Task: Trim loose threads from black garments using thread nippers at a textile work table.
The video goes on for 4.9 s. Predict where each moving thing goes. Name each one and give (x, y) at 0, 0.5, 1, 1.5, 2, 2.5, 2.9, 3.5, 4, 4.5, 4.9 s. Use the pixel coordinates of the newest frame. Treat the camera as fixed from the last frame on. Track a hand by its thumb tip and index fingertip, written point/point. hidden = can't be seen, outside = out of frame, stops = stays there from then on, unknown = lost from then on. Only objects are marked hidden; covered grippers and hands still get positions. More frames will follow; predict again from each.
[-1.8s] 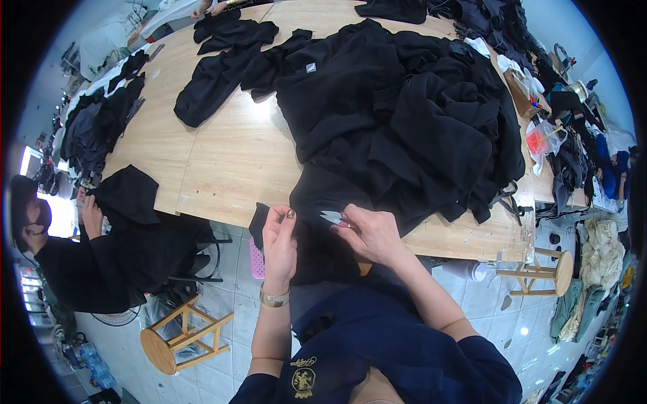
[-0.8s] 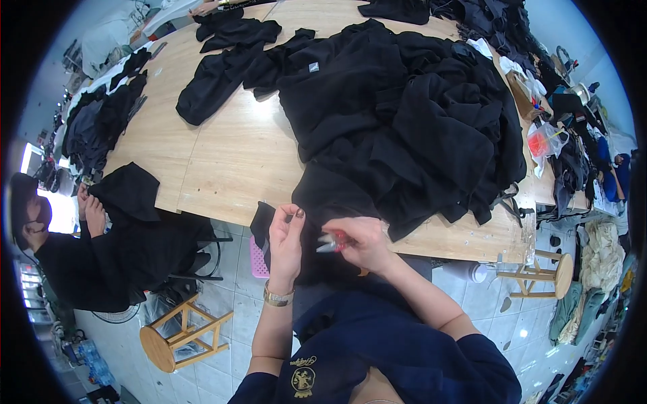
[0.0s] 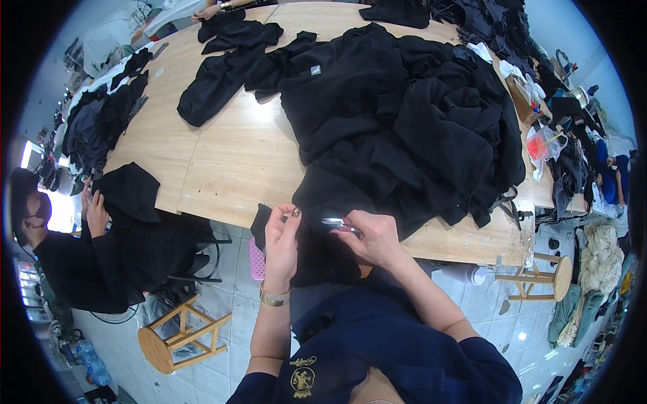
red-handled thread nippers: (344, 224) (354, 214) (372, 204) (347, 222) (360, 210) (341, 229) (361, 207) (319, 268) (354, 241) (358, 210) (355, 216)
left hand: (297, 210)/(296, 209) (304, 213)/(303, 212) (306, 213)/(306, 214) (298, 209)/(299, 210) (302, 212)/(301, 213) (305, 211)/(303, 212) (304, 211)/(302, 211) (308, 221)/(316, 240) (283, 217)/(302, 209) (310, 221)/(316, 212) (303, 221)/(307, 209)
right hand: (336, 232)/(351, 228) (335, 224)/(348, 219) (355, 204)/(358, 208) (339, 230)/(352, 227) (339, 218)/(359, 210) (332, 230)/(328, 222) (335, 218)/(354, 209) (324, 257)/(328, 254) (338, 245)/(351, 238) (333, 217)/(344, 211) (343, 226)/(354, 229)

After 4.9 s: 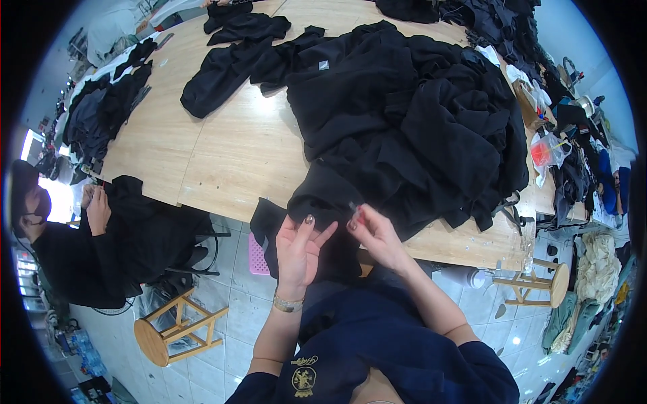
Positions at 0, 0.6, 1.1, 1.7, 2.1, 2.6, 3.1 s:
red-handled thread nippers: (359, 215) (343, 227) (341, 226) (342, 221) (374, 199) (346, 225) (342, 226)
right hand: (346, 224)/(357, 228) (334, 238)/(350, 231) (333, 238)/(351, 233) (328, 226)/(331, 213) (354, 200)/(356, 205) (336, 234)/(353, 232) (331, 237)/(349, 231)

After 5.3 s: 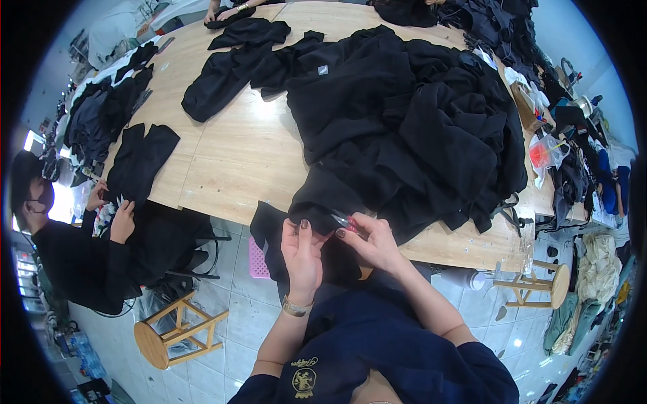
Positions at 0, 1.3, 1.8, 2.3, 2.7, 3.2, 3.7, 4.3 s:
red-handled thread nippers: (349, 223) (359, 210) (343, 223) (339, 230) (339, 228) (341, 226) (354, 215) (386, 196)
black garment: (320, 220) (322, 222) (320, 219) (320, 218) (319, 217) (320, 218) (323, 221) (307, 223)
left hand: (302, 223)/(307, 217) (299, 218)/(305, 216) (309, 223)/(308, 211) (310, 225)/(307, 212) (312, 224)/(308, 213) (313, 223)/(308, 216) (313, 224)/(307, 215) (266, 216)/(246, 204)
right hand: (339, 235)/(354, 234) (341, 218)/(359, 218) (337, 230)/(352, 230) (333, 238)/(349, 237) (333, 237)/(350, 236) (336, 235)/(351, 232) (346, 223)/(358, 225) (367, 205)/(382, 205)

